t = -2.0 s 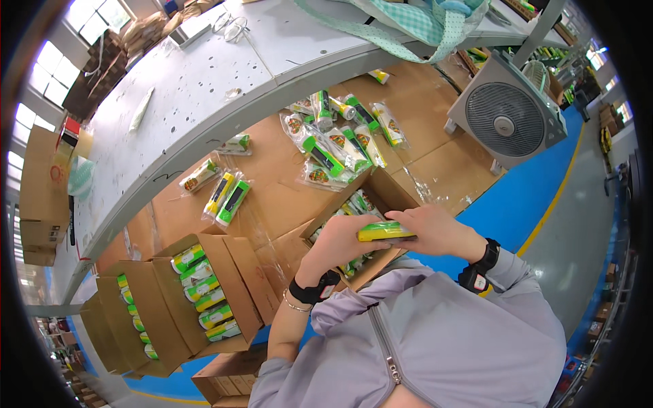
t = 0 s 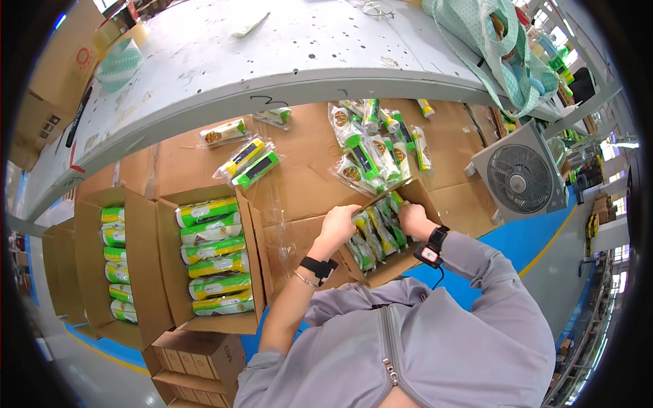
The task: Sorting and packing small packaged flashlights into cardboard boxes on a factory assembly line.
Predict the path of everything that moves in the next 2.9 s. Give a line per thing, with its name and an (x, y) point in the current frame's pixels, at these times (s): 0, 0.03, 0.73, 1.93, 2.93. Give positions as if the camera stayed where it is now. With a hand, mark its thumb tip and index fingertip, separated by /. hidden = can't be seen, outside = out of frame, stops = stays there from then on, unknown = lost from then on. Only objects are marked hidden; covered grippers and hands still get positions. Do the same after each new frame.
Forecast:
green flashlight in plastic wrapper: (255, 170) (255, 170) (255, 170) (250, 185) (415, 214)
left hand: (351, 223)/(359, 206) (351, 224)/(359, 207) (352, 222)/(355, 214) (265, 169)/(260, 165) (401, 223)/(392, 212)
right hand: (407, 222)/(408, 218) (406, 222)/(409, 215) (408, 236)/(410, 233) (397, 225)/(397, 220) (409, 249)/(413, 202)

